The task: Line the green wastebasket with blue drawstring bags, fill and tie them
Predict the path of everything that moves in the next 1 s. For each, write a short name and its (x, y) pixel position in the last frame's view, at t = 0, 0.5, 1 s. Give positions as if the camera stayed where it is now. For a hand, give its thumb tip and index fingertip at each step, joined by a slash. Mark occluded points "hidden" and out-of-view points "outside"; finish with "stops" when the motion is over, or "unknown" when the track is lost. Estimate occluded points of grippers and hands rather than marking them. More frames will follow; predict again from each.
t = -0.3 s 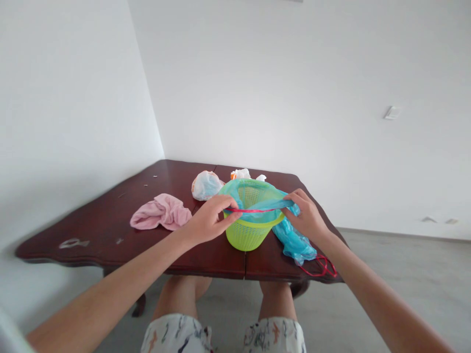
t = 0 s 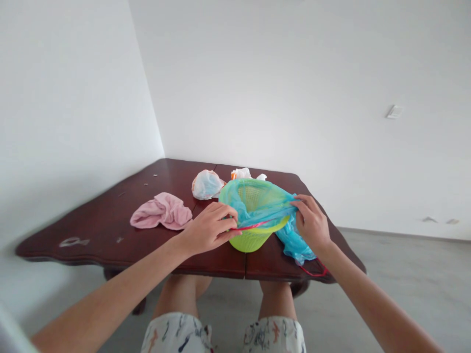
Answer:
right hand: (299, 210)/(288, 205) (293, 218)/(289, 221) (288, 222)/(288, 229)

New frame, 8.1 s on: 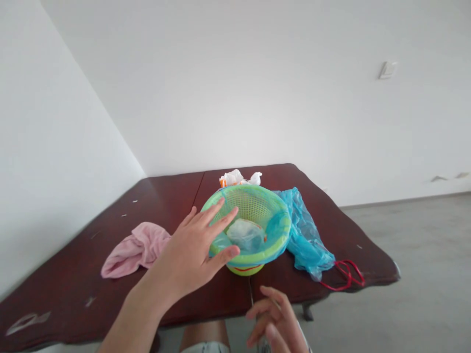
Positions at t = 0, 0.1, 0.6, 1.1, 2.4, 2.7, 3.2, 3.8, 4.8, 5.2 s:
blue drawstring bag: (254, 230) (254, 230) (247, 229) (247, 226) (255, 234) (258, 234) (260, 240) (256, 245) (252, 212) (245, 225)
left hand: (238, 249)/(240, 211) (241, 276)/(245, 227) (217, 262)/(225, 260) (238, 266)/(238, 261) (240, 269)/(247, 271) (247, 262)/(246, 262) (231, 231)/(224, 243) (218, 217)/(221, 227) (206, 197)/(216, 188) (179, 205)/(190, 209)
right hand: (270, 326)/(257, 293) (286, 303)/(277, 284) (275, 266)/(264, 257) (270, 255)/(266, 258) (279, 259)/(268, 258) (296, 241)/(286, 234) (311, 225)/(299, 224) (298, 246)/(295, 249) (286, 171)/(291, 180) (309, 191)/(305, 194)

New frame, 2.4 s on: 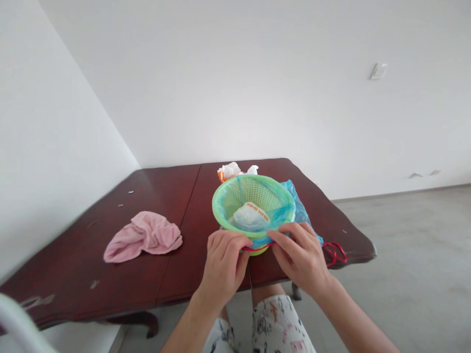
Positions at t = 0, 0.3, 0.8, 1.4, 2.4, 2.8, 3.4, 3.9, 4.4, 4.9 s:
blue drawstring bag: (257, 215) (260, 215) (261, 221) (258, 224) (251, 199) (248, 207) (244, 212) (251, 212) (251, 219) (255, 206)
left hand: (243, 245)/(250, 246) (250, 238)/(249, 239) (237, 210)/(229, 223) (226, 198)/(226, 210) (209, 184)/(218, 177) (187, 190)/(197, 193) (169, 161)/(164, 167) (159, 160)/(141, 138) (145, 152)/(138, 148) (169, 182)/(171, 143)
right hand: (277, 236)/(268, 235) (291, 222)/(284, 215) (305, 209)/(294, 209) (294, 226)/(291, 228) (284, 162)/(288, 170) (306, 176)/(302, 179) (341, 173)/(344, 178) (294, 217)/(309, 220) (311, 184)/(307, 191) (314, 184)/(308, 148)

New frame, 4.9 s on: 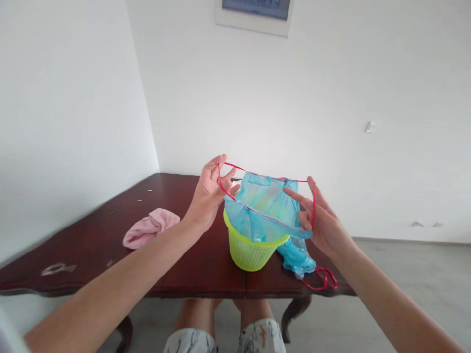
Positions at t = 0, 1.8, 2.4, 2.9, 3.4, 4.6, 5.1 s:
blue drawstring bag: (265, 209) (262, 240) (255, 225) (247, 224) (261, 232) (262, 221) (267, 174)
left hand: (232, 179)/(223, 160) (300, 199)/(288, 206) (261, 166)/(257, 189) (264, 166)/(265, 194) (280, 211)/(301, 199) (218, 246)/(227, 235) (214, 230)/(215, 232)
right hand: (306, 198)/(305, 177) (275, 182)/(278, 189) (279, 198)/(281, 218) (256, 235)/(265, 239) (270, 196)/(259, 200) (262, 214)/(259, 213) (282, 143)/(281, 129)

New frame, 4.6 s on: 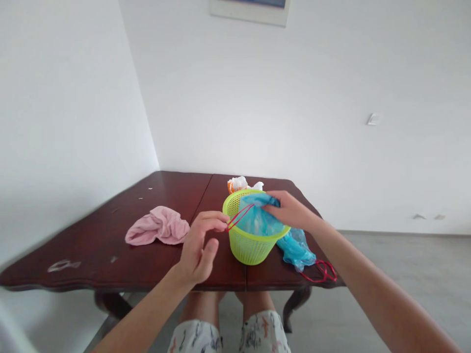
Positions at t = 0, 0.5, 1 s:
blue drawstring bag: (261, 216) (265, 168) (276, 164)
rolled white diaper: hidden (273, 185) (283, 174)
left hand: (215, 240)/(225, 229) (214, 226)/(215, 228) (219, 228)/(221, 234)
right hand: (261, 209)/(257, 208) (279, 137)/(278, 122) (274, 157)/(271, 142)

